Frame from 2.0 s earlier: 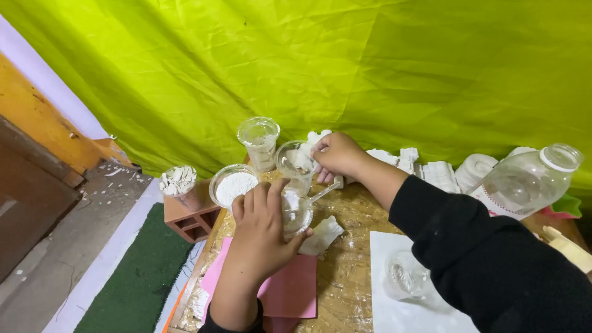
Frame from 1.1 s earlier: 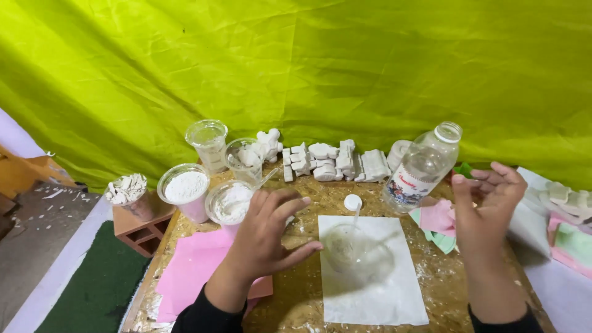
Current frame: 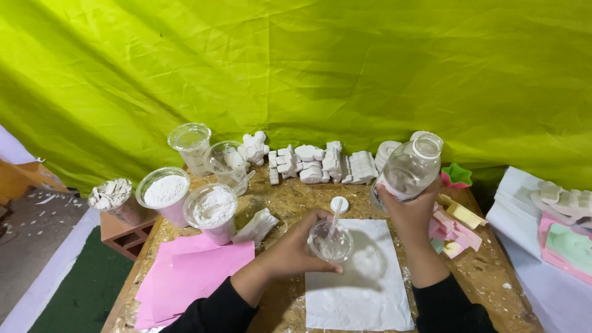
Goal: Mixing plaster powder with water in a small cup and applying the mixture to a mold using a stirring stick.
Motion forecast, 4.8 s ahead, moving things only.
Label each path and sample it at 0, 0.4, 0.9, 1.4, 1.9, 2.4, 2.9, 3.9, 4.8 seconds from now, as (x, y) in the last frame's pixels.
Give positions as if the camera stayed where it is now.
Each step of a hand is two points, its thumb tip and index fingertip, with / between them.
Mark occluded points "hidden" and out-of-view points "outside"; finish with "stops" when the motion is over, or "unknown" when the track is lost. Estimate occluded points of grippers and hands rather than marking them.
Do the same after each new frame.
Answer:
clear plastic water bottle: (409, 169) (397, 182) (379, 197) (380, 198) (384, 196) (386, 196) (387, 196) (396, 172) (400, 169)
left hand: (338, 271)/(334, 221) (339, 267)/(332, 213) (339, 266)/(329, 211) (331, 262)/(324, 210) (333, 261)/(325, 210) (333, 263)/(325, 210) (334, 263)/(325, 210) (345, 274)/(337, 223) (349, 272)/(350, 226)
right hand: (379, 187)/(426, 163) (371, 196)/(418, 174) (362, 200)/(406, 183) (363, 195)/(401, 186) (379, 194)/(401, 188) (384, 195)/(400, 190) (380, 194)/(400, 189) (368, 191)/(412, 160) (337, 235)/(333, 230)

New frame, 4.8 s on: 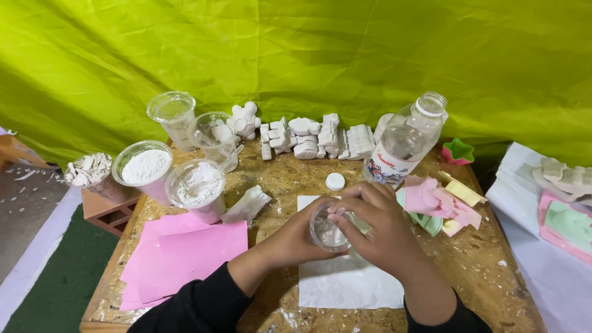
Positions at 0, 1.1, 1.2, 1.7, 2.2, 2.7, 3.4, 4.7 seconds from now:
small clear plastic mixing cup: (330, 228) (325, 220) (326, 220) (324, 215) (311, 200) (302, 194) (328, 219) (328, 224)
clear plastic stirring spoon: (339, 216) (355, 227) (353, 227) (326, 204) (326, 204) (326, 204) (338, 230) (339, 232)
yellow silicone mold: (463, 191) (463, 191) (463, 191) (463, 191) (495, 166) (334, 244) (342, 266) (342, 266)
left hand: (346, 253)/(348, 206) (344, 242)/(339, 204) (345, 243)/(341, 205) (341, 236)/(333, 196) (332, 219)/(320, 185) (326, 210)/(307, 175) (344, 243)/(338, 206) (342, 246)/(341, 205)
right hand: (334, 215)/(330, 210) (340, 229)/(341, 224) (337, 228)/(340, 228) (481, 184)/(491, 166) (513, 178)/(513, 175) (345, 268)/(346, 257) (337, 237)/(332, 222) (337, 235)/(332, 227)

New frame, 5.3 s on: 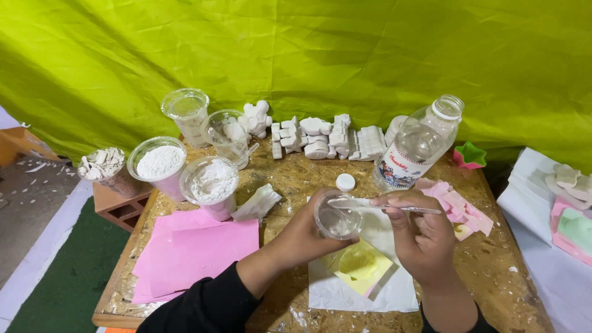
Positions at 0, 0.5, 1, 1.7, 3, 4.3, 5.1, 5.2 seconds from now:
small clear plastic mixing cup: (339, 216) (333, 209) (333, 208) (338, 216) (342, 223) (343, 226) stops
clear plastic stirring spoon: (379, 206) (363, 217) (355, 207) (363, 234) (359, 231) (362, 237) (354, 237) (359, 235)
left hand: (356, 240)/(346, 196) (351, 232)/(339, 191) (352, 231)/(339, 191) (353, 237)/(347, 200) (353, 244)/(351, 200) (354, 244)/(353, 204) (355, 247)/(355, 209) (358, 247)/(356, 209)
right hand: (391, 211)/(394, 205) (380, 223)/(376, 224) (379, 218)/(378, 214) (357, 228)/(351, 221) (367, 225)/(362, 223) (361, 238)/(357, 232) (354, 234)/(345, 232) (355, 234)/(351, 230)

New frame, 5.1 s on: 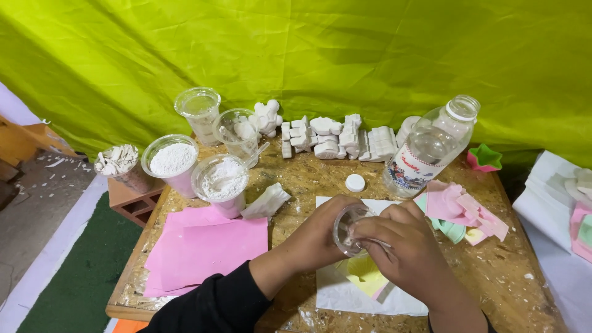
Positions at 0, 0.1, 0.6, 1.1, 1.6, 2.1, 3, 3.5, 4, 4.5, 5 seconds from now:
small clear plastic mixing cup: (353, 229) (353, 230) (352, 226) (345, 213) (342, 208) (337, 202) (311, 188) (336, 203) (353, 220) (354, 223) (356, 226)
clear plastic stirring spoon: (366, 239) (371, 237) (381, 235) (374, 224) (377, 223) (378, 192) (331, 164) (355, 200) (377, 226) (368, 233) (370, 225)
left hand: (365, 249)/(365, 210) (367, 249)/(366, 211) (363, 245)/(362, 206) (359, 235)/(351, 191) (355, 229)/(346, 187) (354, 221)/(340, 183) (331, 199)/(305, 167) (345, 218)/(334, 181) (366, 237)/(359, 200) (368, 241)/(362, 203) (370, 243)/(366, 202)
right hand: (364, 235)/(355, 233) (365, 236)/(361, 231) (372, 231)/(369, 232) (384, 237)/(377, 238) (384, 232)/(381, 234) (394, 193)/(399, 187) (323, 168)/(321, 163) (351, 206)/(347, 203) (376, 221)/(369, 219) (357, 233)/(353, 232) (363, 225)/(358, 223)

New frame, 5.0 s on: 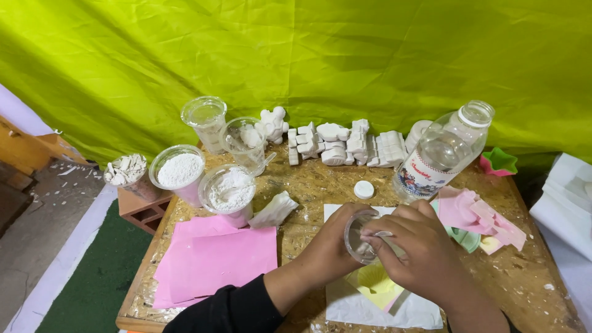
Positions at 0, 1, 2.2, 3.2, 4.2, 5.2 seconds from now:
clear plastic stirring spoon: (378, 237) (382, 251) (379, 243) (373, 252) (386, 243) (383, 240)
left hand: (379, 255)/(375, 212) (383, 260)/(382, 227) (376, 256)/(379, 229) (375, 253)/(375, 225) stops
right hand: (371, 237)/(367, 235) (375, 247)/(365, 248) (374, 242)/(372, 242) (367, 247)/(361, 248) (377, 235)/(376, 240) (370, 243)/(369, 238)

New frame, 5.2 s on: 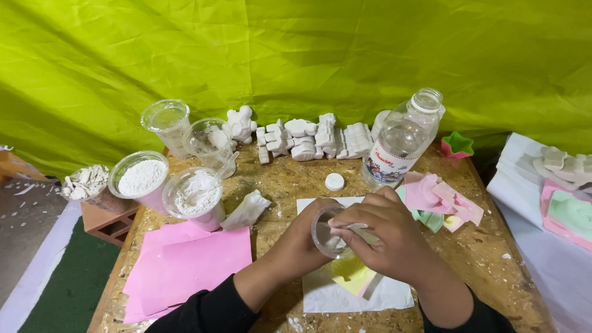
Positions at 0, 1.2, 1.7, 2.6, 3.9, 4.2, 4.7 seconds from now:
small clear plastic mixing cup: (332, 231) (318, 211) (320, 213) stops
clear plastic stirring spoon: (349, 228) (343, 211) stops
yellow silicone mold: (352, 273) (454, 267) (494, 185) (450, 177) stops
pink silicone mold: (461, 203) (461, 203) (461, 203) (461, 203) (437, 189) (456, 202) hidden
left hand: (345, 244)/(340, 209) (339, 228)/(322, 190) (338, 229)/(321, 192) (336, 229)/(322, 191) (338, 229)/(325, 192) stops
right hand: (335, 231)/(333, 226) (459, 258)/(452, 229) (503, 182)/(519, 165) (458, 187)/(459, 185) (413, 213)/(415, 190) (448, 212)/(437, 190) (423, 242)/(425, 220)

